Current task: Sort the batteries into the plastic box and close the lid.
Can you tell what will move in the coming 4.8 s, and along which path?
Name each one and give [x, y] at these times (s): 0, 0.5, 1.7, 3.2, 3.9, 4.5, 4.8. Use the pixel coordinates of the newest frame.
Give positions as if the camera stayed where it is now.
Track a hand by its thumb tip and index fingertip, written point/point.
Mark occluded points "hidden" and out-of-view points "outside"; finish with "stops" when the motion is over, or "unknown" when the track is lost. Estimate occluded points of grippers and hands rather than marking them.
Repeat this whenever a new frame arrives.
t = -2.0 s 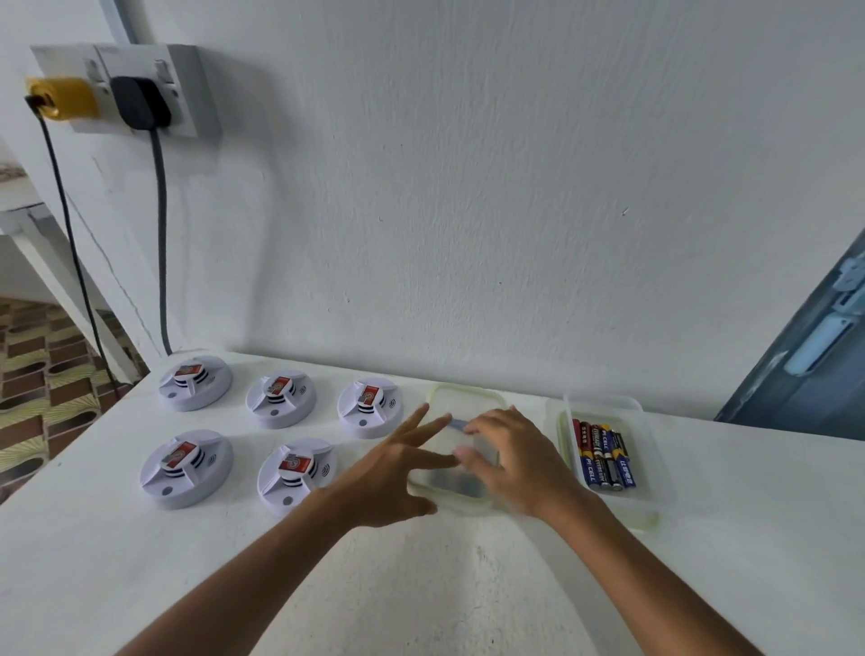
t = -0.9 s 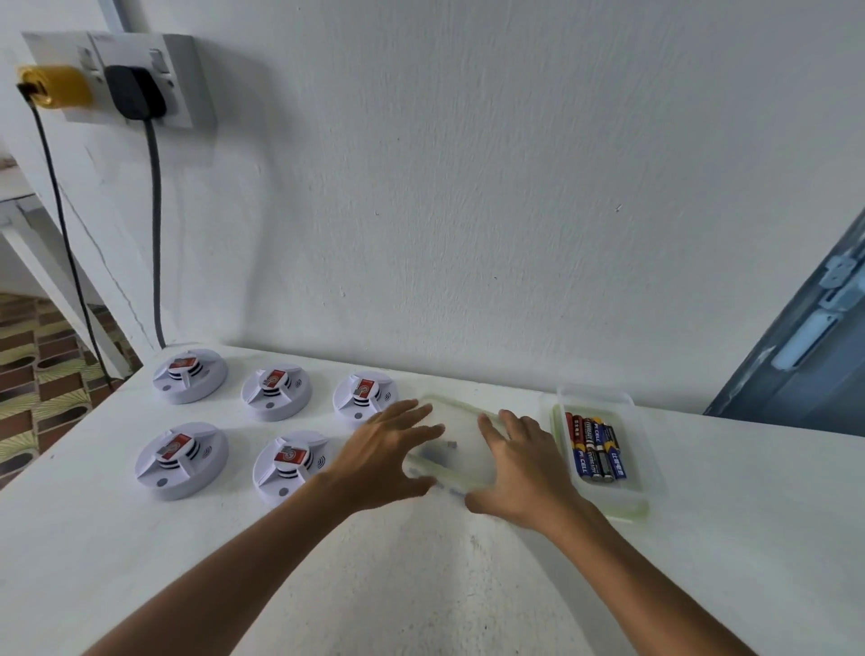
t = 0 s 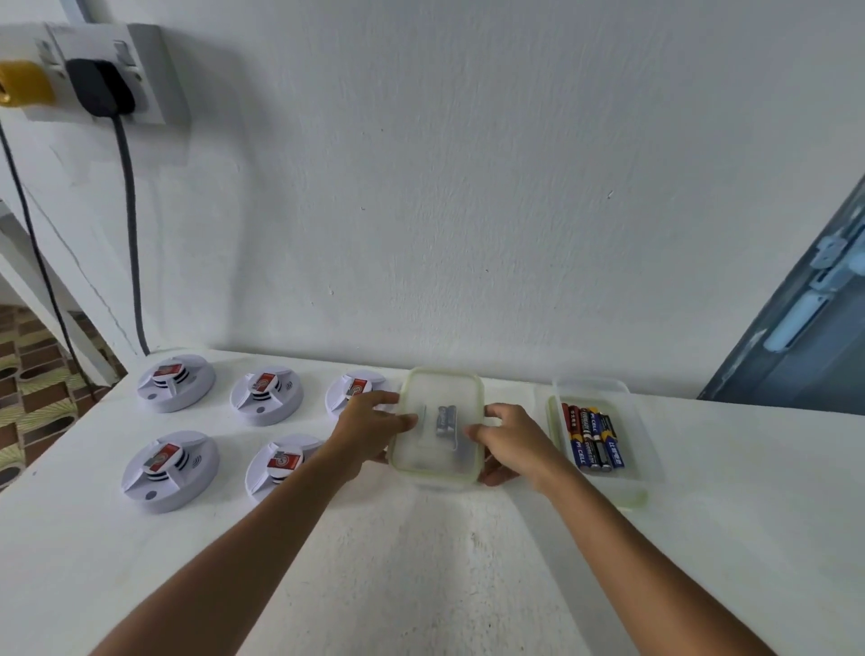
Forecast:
clear plastic box full of batteries: [593, 437] [593, 437] [607, 454] [607, 449] [606, 451] [594, 448] [615, 450]
clear plastic lid with green rim: [595, 449] [595, 449] [566, 354] [616, 442] [614, 444] [603, 441] [626, 443]
left hand: [418, 417]/[402, 401] [553, 450]/[548, 422] [490, 332]/[492, 310] [571, 429]/[550, 424] [570, 431]/[559, 433] [561, 426]/[544, 425] [596, 443]/[573, 387]
right hand: [468, 427]/[471, 416] [629, 432]/[653, 438] [644, 453]/[673, 478] [640, 424]/[647, 396] [639, 428]/[636, 404] [634, 422]/[636, 401] [626, 468]/[611, 404]

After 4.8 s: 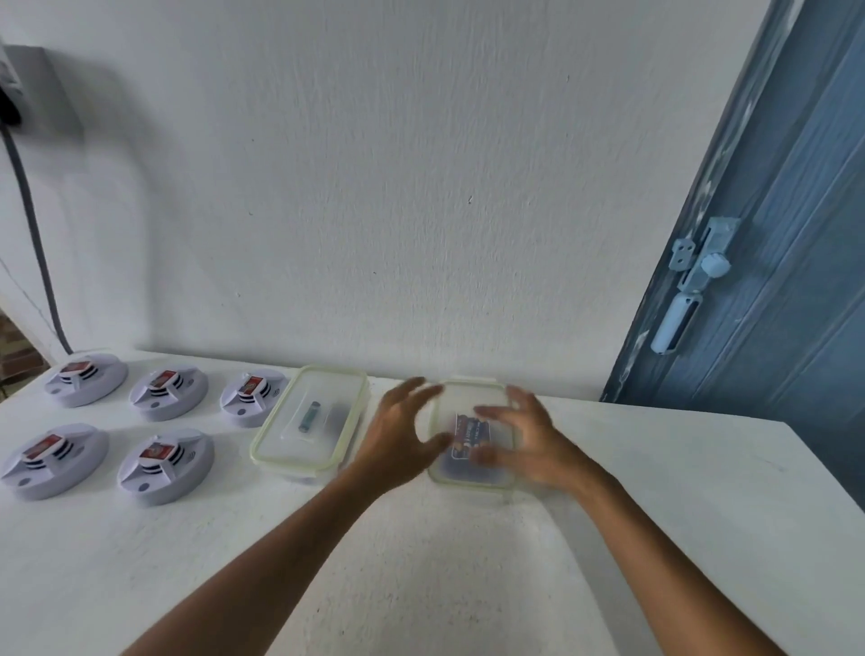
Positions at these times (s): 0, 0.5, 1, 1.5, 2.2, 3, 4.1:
clear plastic box full of batteries: [473, 442] [471, 444] [466, 443] [471, 449] [461, 446] [450, 450] [455, 453]
clear plastic lid with green rim: [473, 434] [471, 435] [465, 434] [471, 439] [461, 437] [450, 442] [455, 444]
left hand: [453, 435]/[440, 382] [464, 503]/[463, 434] [427, 466]/[440, 435] [446, 498]/[421, 431] [484, 493]/[465, 425] [434, 503]/[449, 423] [444, 495]/[435, 425]
right hand: [466, 457]/[476, 398] [459, 500]/[467, 406] [492, 417]/[497, 402] [482, 474]/[505, 432] [484, 459]/[482, 451] [439, 499]/[455, 438] [457, 503]/[484, 414]

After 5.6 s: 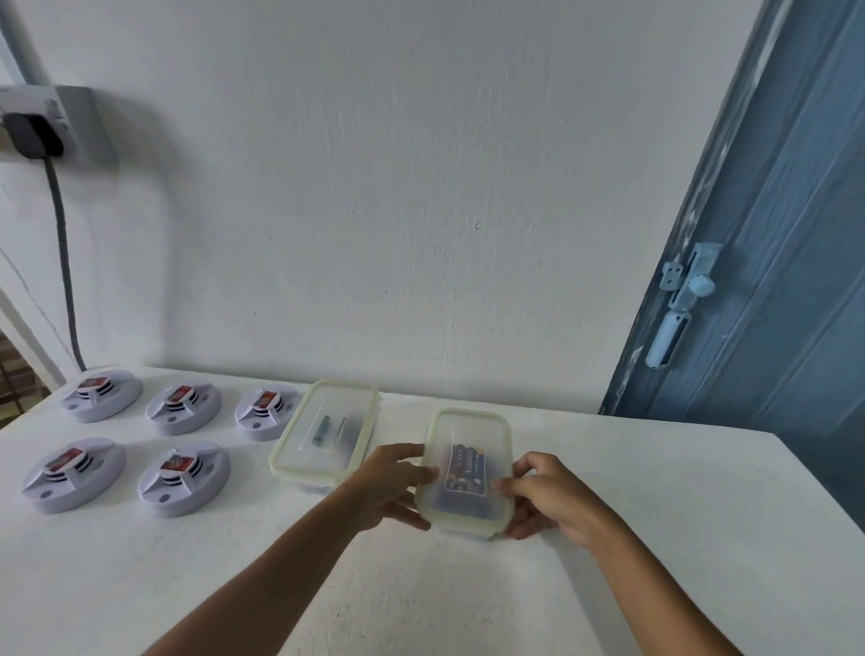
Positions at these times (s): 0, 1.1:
clear plastic box full of batteries: [466, 475] [474, 455]
clear plastic lid with green rim: [466, 468] [474, 447]
left hand: [436, 476]/[430, 455] [445, 454]/[447, 446]
right hand: [492, 484]/[508, 484] [498, 463]/[509, 465]

